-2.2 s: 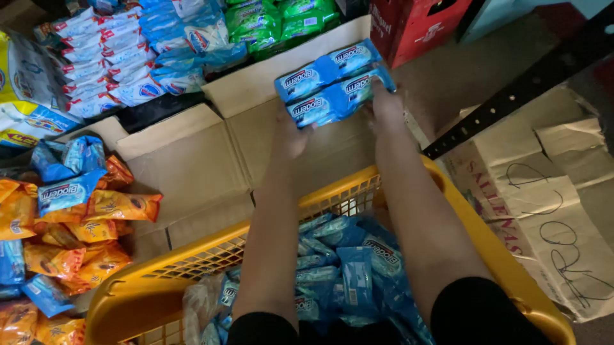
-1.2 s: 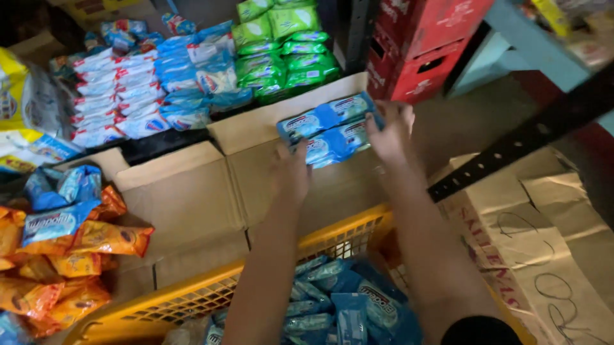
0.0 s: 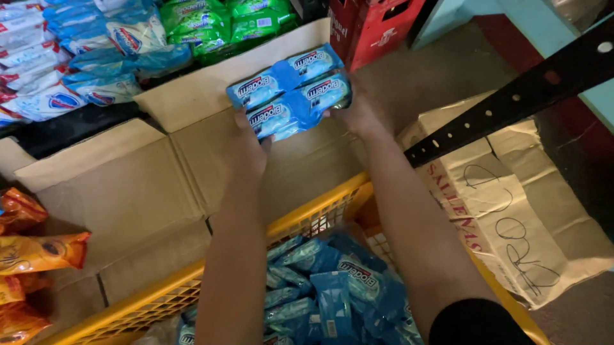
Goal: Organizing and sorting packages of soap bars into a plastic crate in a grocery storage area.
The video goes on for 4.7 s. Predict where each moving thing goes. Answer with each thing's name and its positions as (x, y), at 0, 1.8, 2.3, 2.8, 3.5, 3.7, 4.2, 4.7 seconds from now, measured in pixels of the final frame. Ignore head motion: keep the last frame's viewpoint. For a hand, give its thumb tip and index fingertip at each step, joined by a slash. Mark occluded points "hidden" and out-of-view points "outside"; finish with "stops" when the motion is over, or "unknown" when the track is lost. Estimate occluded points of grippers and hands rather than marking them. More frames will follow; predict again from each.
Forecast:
yellow plastic crate: (297, 287) (297, 287) (297, 287) (297, 287) (295, 297) (300, 290) (310, 308) (314, 303)
bunch of blue Bioderm soap packets: (297, 107) hidden hidden hidden (276, 165) stops
left hand: (273, 138)/(238, 107) outside unknown

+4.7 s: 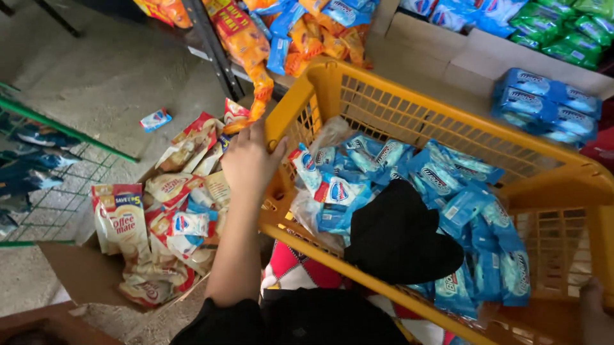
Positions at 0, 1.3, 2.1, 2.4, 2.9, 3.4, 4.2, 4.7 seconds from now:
yellow plastic crate: (432, 206) (421, 207) (424, 190) stops
black cloth: (401, 236) (401, 236) (394, 226) (406, 217) (407, 165) (397, 186) (499, 233) (485, 248)
blue Bioderm soap packet: hidden (400, 176) (400, 176) (400, 176) hidden hidden (402, 187) (370, 137)
left hand: (285, 139)/(258, 121) (366, 129)/(367, 126) (379, 149)/(367, 138) (386, 147)/(379, 133) (375, 134)/(409, 129) (365, 143)/(396, 145) (388, 201)/(399, 171) (369, 143)/(373, 129)
right hand: (576, 269)/(598, 278) (411, 311)/(400, 308) (370, 238)/(381, 215) (406, 208)/(422, 206) (399, 167)/(433, 145) (383, 186)/(402, 175) (527, 200)/(510, 188) (507, 249)/(498, 236)

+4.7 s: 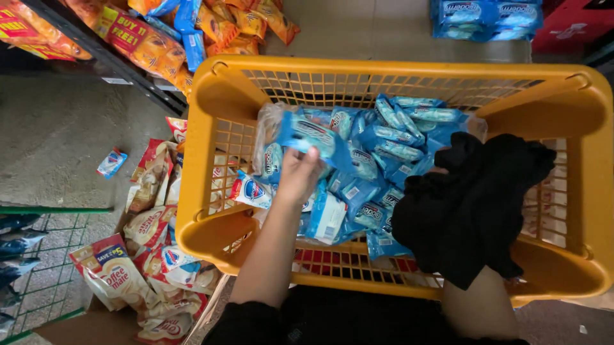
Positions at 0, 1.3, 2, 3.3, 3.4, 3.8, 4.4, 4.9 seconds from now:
black cloth: (470, 203) (392, 188) (393, 197) (395, 190) (388, 195) (385, 195) (376, 197) (377, 198)
blue Bioderm soap packet: (312, 138) (338, 161) (370, 174) (371, 175) (365, 171) (365, 170) (361, 161) (361, 161)
left hand: (312, 148)/(314, 122) (313, 162)/(345, 139) (371, 188)/(381, 160) (363, 178)/(379, 155) (358, 173)/(373, 152) (358, 172)/(374, 153) (355, 168)/(368, 149) (351, 165)/(365, 147)
right hand: (492, 197)/(481, 183) (407, 186)/(426, 166) (388, 190)/(409, 180) (387, 181)/(407, 173) (376, 189)/(395, 183) (378, 187)/(397, 181) (361, 197)/(388, 177) (370, 189)/(391, 169)

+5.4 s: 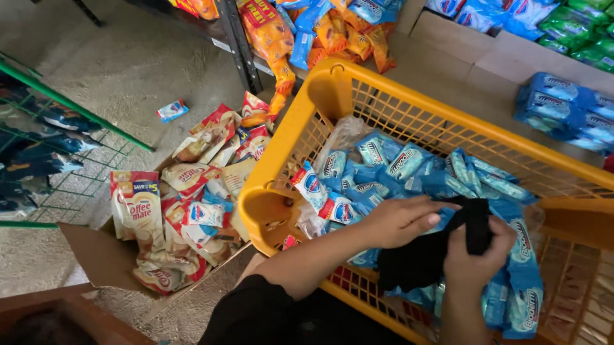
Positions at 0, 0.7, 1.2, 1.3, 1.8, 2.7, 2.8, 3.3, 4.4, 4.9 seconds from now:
black cloth: (436, 244) (421, 242) (417, 235) (418, 235) (416, 239) (416, 237) (424, 239) (418, 239) (415, 243) (412, 249)
blue Bioderm soap packet: (441, 217) (432, 199) (426, 192) (431, 197) (423, 197) (427, 199) (433, 205) (435, 199) (418, 193) (419, 193)
left hand: (436, 219)/(454, 206) (427, 199)/(441, 188) (416, 191)/(421, 184) (423, 199)/(430, 189) (418, 195)/(429, 189) (418, 194)/(428, 190) (425, 201)/(434, 195) (425, 203)/(428, 190) (417, 197)/(420, 203) (426, 201)/(430, 203)
right hand: (453, 228)/(478, 226) (423, 230)/(447, 224) (405, 226)/(440, 215) (417, 224)/(454, 215) (420, 220)/(444, 216) (415, 221)/(446, 215) (434, 217)/(462, 215) (435, 216)/(460, 214) (419, 229)/(444, 225) (407, 234)/(431, 226)

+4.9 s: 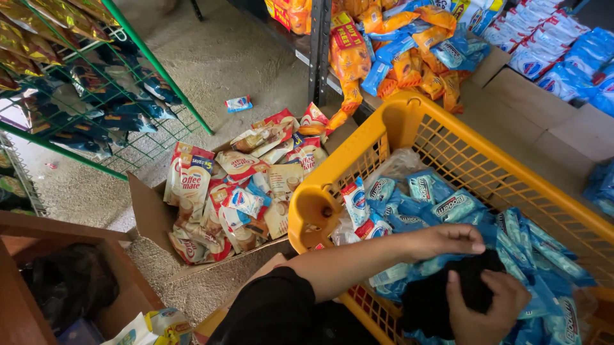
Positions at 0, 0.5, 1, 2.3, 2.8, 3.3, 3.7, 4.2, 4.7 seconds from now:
black cloth: (451, 292) (452, 290) (462, 298) (453, 290) (456, 288) (450, 287) stops
blue Bioderm soap packet: (470, 240) (477, 231) (485, 248) (475, 234) (472, 228) (476, 233) (478, 236) (464, 234) (473, 234)
left hand: (477, 250)/(479, 254) (484, 232)/(468, 225) (489, 266)/(488, 252) (478, 249)/(475, 230) (477, 249)/(471, 241) (472, 253)/(471, 235) (468, 247)/(477, 226) (458, 254)/(455, 233) (467, 252)/(463, 229)
right hand: (448, 276)/(478, 276) (451, 273)/(480, 275) (487, 275)/(512, 284) (460, 268)/(497, 265) (465, 272)/(502, 275) (462, 271)/(497, 273) stops

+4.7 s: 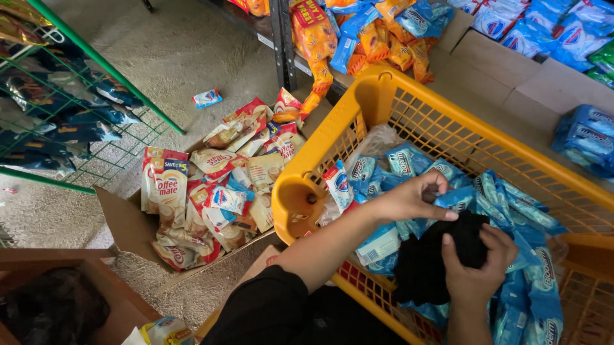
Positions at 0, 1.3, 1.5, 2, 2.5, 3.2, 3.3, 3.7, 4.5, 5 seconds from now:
black cloth: (439, 257) (450, 251) (437, 244) (436, 246) (440, 248) (443, 246) (443, 244) (441, 246) (433, 268) (432, 265)
blue Bioderm soap packet: (455, 199) (465, 211) (460, 197) (462, 197) (457, 207) (420, 173) (421, 175) (426, 180) (467, 235) (476, 224)
left hand: (451, 218)/(445, 197) (458, 213)/(478, 205) (455, 204)/(469, 196) (456, 207)/(472, 197) (458, 227)/(471, 201) (398, 148)/(438, 154) (398, 151)/(439, 158) (403, 160)/(443, 161) (468, 245)/(487, 232) (464, 227)/(484, 220)
right hand: (447, 238)/(478, 236) (462, 231)/(490, 226) (442, 229)/(472, 225) (437, 229)/(466, 224) (450, 228)/(481, 224) (427, 230)/(453, 203) (428, 229)/(454, 204) (416, 234)/(436, 219) (479, 252)/(487, 238) (469, 241)/(481, 235)

